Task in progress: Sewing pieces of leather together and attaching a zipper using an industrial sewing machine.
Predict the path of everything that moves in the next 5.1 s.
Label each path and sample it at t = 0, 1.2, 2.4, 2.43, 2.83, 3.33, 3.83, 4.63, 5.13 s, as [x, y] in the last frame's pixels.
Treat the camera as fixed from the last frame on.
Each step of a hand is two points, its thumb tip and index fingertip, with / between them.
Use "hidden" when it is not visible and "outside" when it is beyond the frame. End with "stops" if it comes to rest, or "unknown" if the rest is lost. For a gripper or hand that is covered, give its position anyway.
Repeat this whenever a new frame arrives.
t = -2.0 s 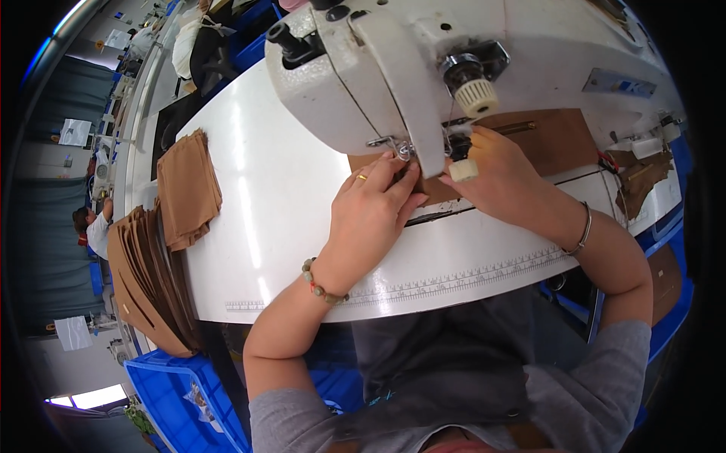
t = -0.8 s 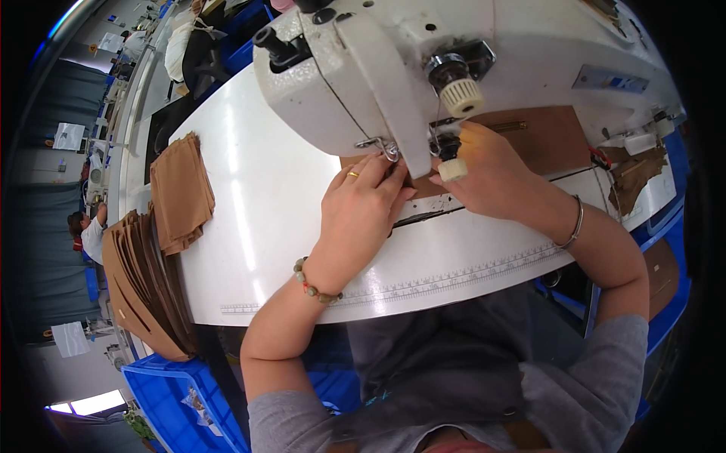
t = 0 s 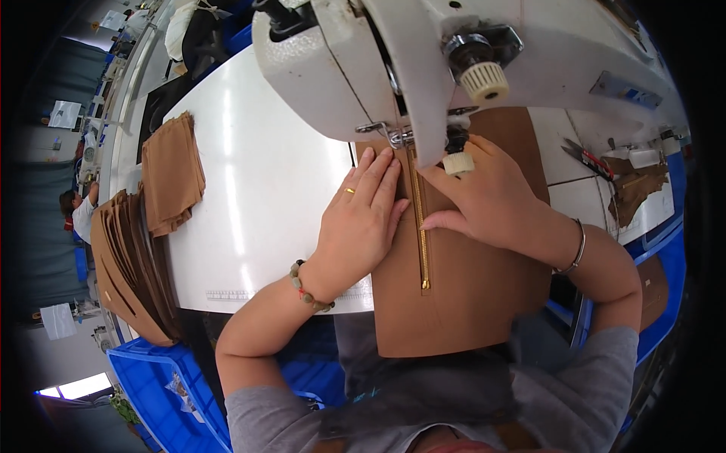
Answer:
brown leather panel with gold zipper: [454, 240] [457, 244] [456, 214] [456, 215] [451, 215] [452, 213] [469, 206] [480, 197] [467, 204]
left hand: [398, 201]/[394, 159] [415, 226]/[401, 163] [369, 218]/[369, 184] [362, 225]/[361, 192] [400, 295]/[406, 287] [419, 297]/[422, 284] [428, 298]/[430, 276] [441, 296]/[432, 288] [429, 305]/[435, 278]
right hand: [427, 225]/[430, 172] [435, 237]/[436, 167] [438, 327]/[416, 297] [439, 326]/[418, 297] [492, 309]/[458, 278] [493, 309]/[457, 287] [586, 187]/[561, 168] [526, 219]/[514, 189] [539, 163]/[536, 129]

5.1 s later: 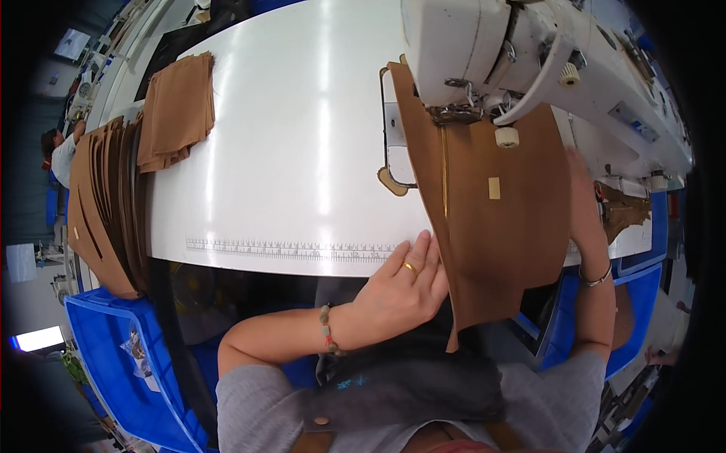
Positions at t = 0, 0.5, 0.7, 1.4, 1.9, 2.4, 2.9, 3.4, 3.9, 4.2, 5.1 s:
brown leather panel with gold zipper: [479, 193] [464, 203] [463, 202] [465, 193] [463, 195] [467, 193] [462, 179] [465, 169] [467, 160] [469, 159] [465, 142]
left hand: [429, 283]/[439, 256] [414, 306]/[427, 275] [397, 299]/[413, 272] [418, 263]/[427, 198] [425, 268]/[436, 194] [429, 263]/[438, 191] [431, 219]/[432, 150] [433, 200]/[431, 133] [420, 219]/[425, 174] [423, 225]/[433, 182] [424, 186]/[430, 145]
right hand: [544, 172]/[546, 143] [443, 287]/[434, 254] [436, 295]/[433, 256] [450, 267]/[454, 219] [449, 265]/[450, 198] unknown

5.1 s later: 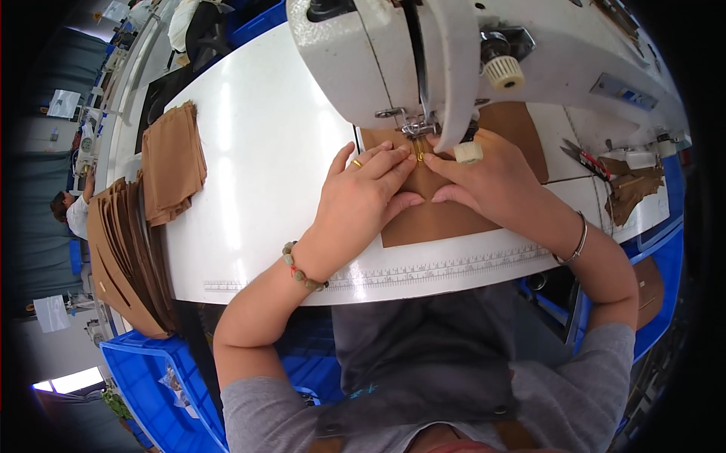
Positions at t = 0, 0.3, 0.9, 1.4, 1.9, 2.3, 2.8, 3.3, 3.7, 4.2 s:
brown leather panel with gold zipper: [447, 147] [447, 141] [436, 135] [435, 140] [439, 146] [439, 150] [445, 168] [434, 151] [428, 159] [428, 161]
left hand: [412, 201]/[410, 158] [411, 187]/[408, 151] [367, 166]/[368, 156] [402, 177]/[406, 167] [382, 196]/[377, 196] [418, 210]/[408, 160] [419, 218]/[411, 164] [420, 211]/[410, 161] [419, 196]/[408, 149] [421, 194]/[409, 146]
right hand: [442, 202]/[439, 167] [437, 197]/[441, 165] [454, 176]/[451, 162] [453, 168]/[451, 159] [432, 195]/[423, 162] [431, 200]/[424, 165] [458, 147]/[450, 145] [434, 191]/[434, 164] [434, 180]/[437, 156] [433, 181]/[432, 151]

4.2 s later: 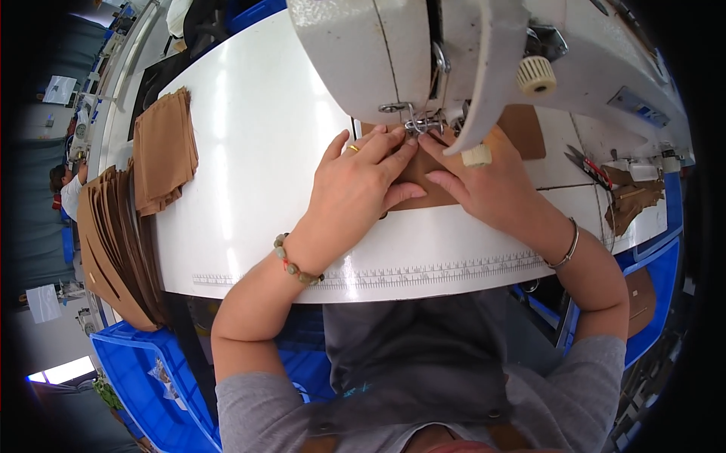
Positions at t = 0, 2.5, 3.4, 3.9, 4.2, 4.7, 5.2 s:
brown leather panel with gold zipper: [429, 159] [450, 156] [435, 142] [465, 172] [462, 180] [475, 175] [475, 174]
left hand: [419, 193]/[410, 142] [423, 191]/[413, 140] [440, 247]/[443, 230] [431, 299]/[436, 264] [437, 305]/[434, 276] [423, 217]/[404, 156] [422, 220]/[403, 158]

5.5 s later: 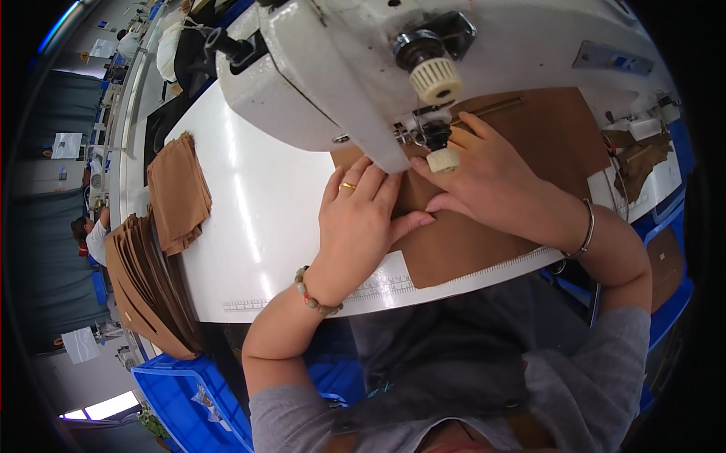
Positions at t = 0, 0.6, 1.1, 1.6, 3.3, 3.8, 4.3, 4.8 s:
brown leather panel with gold zipper: [467, 168] [467, 164] [467, 161] [469, 156] [476, 142] [475, 167] [473, 246] [464, 249]
red-handled thread snips: [609, 147] [609, 147] [609, 147] [609, 147] [609, 147] [596, 135] [591, 117] [431, 140]
left hand: [424, 221]/[396, 166] [423, 213]/[393, 158] [420, 210]/[389, 157] [420, 208]/[389, 154] [398, 209]/[397, 163] [401, 254]/[413, 222] [404, 311]/[413, 291] [404, 317]/[416, 296]
right hand: [437, 207]/[425, 162] [433, 203]/[425, 157] [431, 199]/[424, 156] [457, 99]/[451, 83] [335, 283]/[323, 233] [602, 139]/[600, 123] [589, 136]/[581, 110] [450, 166]/[434, 156]

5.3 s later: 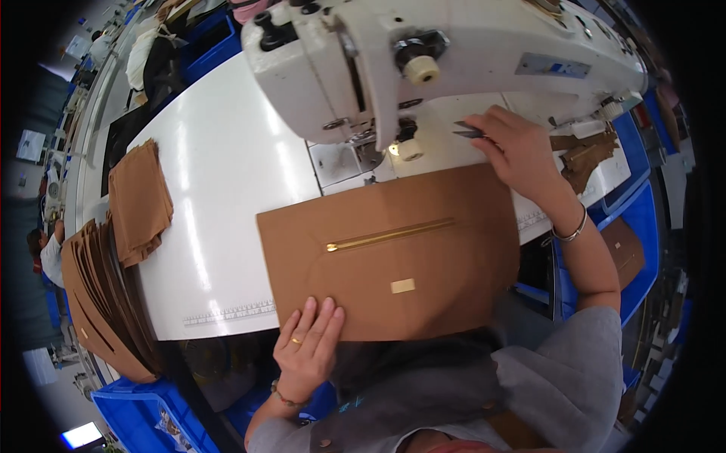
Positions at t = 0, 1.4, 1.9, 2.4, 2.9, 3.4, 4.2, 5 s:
brown leather panel with gold zipper: [395, 258] [377, 285] [375, 286] [377, 290] [382, 293] [372, 287] [613, 257] [615, 247]
red-handled thread snips: [476, 133] [539, 148] stops
left hand: [337, 329]/[340, 309] [402, 273]/[410, 273] [402, 284]/[409, 285] [392, 301]/[414, 291] [396, 297]/[414, 292] [432, 284]/[439, 282] [245, 248]/[236, 237] [171, 210]/[165, 211]
right hand: [477, 149]/[467, 129] [473, 236]/[470, 233] [467, 262]/[456, 259] [465, 270]/[459, 268] [472, 266]/[473, 279] [453, 319]/[458, 257] [647, 257]/[651, 257] [620, 145]/[616, 128]

